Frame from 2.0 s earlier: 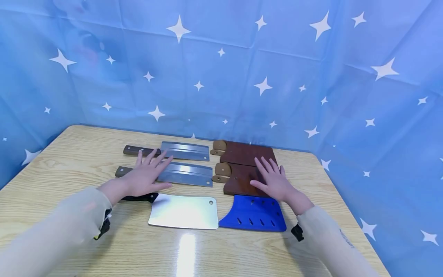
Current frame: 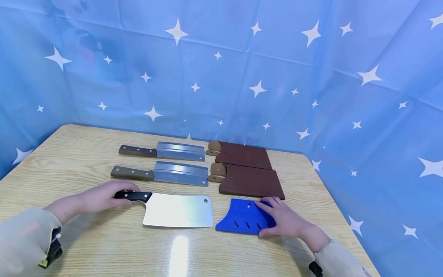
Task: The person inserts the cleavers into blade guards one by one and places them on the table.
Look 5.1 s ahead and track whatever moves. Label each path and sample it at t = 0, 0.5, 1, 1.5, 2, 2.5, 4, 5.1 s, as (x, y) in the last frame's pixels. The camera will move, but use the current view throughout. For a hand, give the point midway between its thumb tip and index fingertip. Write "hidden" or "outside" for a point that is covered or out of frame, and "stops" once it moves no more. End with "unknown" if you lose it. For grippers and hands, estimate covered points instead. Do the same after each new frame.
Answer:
black-handled cleaver: (158, 205) (160, 193) (173, 177) (172, 179) (173, 180) (173, 181) (176, 191) (194, 189)
blue plastic blade guard: (249, 218) (251, 219) (247, 201) (244, 201) (243, 201) (242, 200) (244, 200) (219, 197)
left hand: (142, 198) (141, 187) (153, 175) (153, 177) (154, 178) (154, 182) (156, 183) (176, 186)
right hand: (261, 219) (267, 218) (264, 204) (261, 204) (260, 204) (259, 202) (260, 198) (237, 196)

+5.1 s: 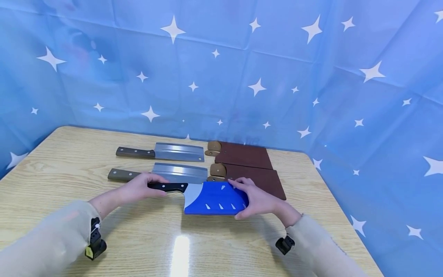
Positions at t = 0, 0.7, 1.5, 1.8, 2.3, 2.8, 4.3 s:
black-handled cleaver: (192, 192) (189, 199) (188, 204) stops
blue plastic blade guard: (219, 199) (214, 208) (216, 214) stops
brown leather blade guard: (249, 175) (249, 175) (249, 175) (249, 175) (249, 175) (243, 181) (251, 185)
left hand: (175, 188) (172, 195) (166, 199) (158, 184) (149, 172) (144, 177) (137, 175)
right hand: (237, 198) (231, 209) (230, 215) (239, 196) (250, 174) (250, 179) (266, 186)

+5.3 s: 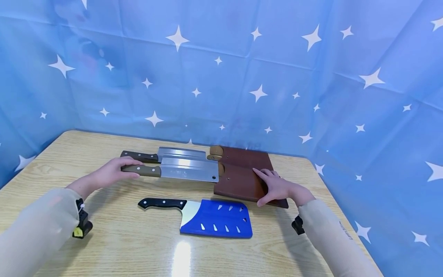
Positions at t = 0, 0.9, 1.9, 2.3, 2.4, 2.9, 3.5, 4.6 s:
cleaver with light wooden handle: (170, 169) (176, 173) (188, 174) (192, 174) (193, 174) (192, 175) (187, 179) (185, 182)
brown leather blade guard: (246, 183) hidden hidden (223, 175) (223, 175) (220, 177) (215, 181) (215, 186)
left hand: (147, 170) (155, 173) (170, 173) (176, 173) (178, 174) (181, 174) (187, 180) (180, 173)

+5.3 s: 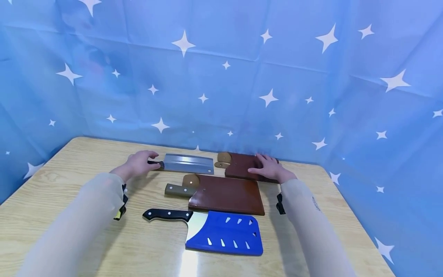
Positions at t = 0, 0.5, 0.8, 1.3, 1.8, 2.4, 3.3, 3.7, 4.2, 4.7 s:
cleaver with dark wooden handle: (172, 163) (172, 163) (172, 164) (170, 163) (170, 158) (177, 161) (190, 165) (193, 165) (197, 163) (199, 162)
brown leather blade guard: (246, 166) (248, 168) (250, 169) (251, 170) (251, 170) (247, 172) (237, 170) (234, 169) (229, 167) (224, 166)
left hand: (165, 160) (156, 165) (157, 168) (156, 168) (152, 163) (160, 164) (174, 167) (178, 166) (184, 165) (188, 165)
right hand: (258, 162) (261, 166) (265, 168) (268, 174) (268, 173) (263, 173) (255, 170) (251, 169) (248, 167) (243, 166)

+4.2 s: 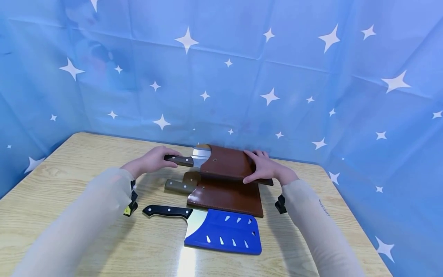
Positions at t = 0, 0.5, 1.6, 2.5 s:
brown leather blade guard: (230, 164) (225, 163) (219, 159) (219, 162)
left hand: (185, 162) (189, 162) (197, 156) (198, 158)
right hand: (248, 165) (244, 164) (236, 160) (236, 163)

